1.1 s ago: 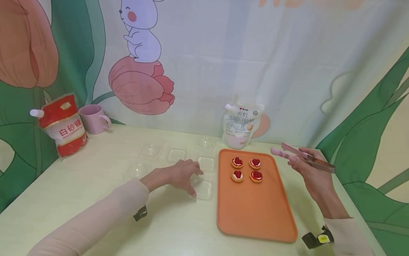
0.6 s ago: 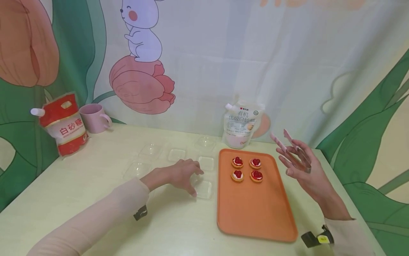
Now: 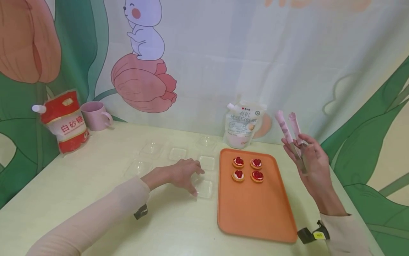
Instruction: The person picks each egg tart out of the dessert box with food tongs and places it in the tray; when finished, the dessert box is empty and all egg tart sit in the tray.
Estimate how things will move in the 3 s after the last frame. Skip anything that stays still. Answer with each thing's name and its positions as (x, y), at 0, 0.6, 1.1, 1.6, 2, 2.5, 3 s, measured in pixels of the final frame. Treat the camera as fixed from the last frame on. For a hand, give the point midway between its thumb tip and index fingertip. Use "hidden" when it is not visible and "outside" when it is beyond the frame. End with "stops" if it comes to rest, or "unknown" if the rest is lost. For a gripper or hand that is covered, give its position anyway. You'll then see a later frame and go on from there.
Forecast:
pink food tongs: (293, 142) (292, 153) (302, 164) (306, 181) (306, 192) (308, 193) (310, 193)
right hand: (293, 139) (285, 148) (291, 155) (295, 171) (295, 183) (297, 186) (301, 183)

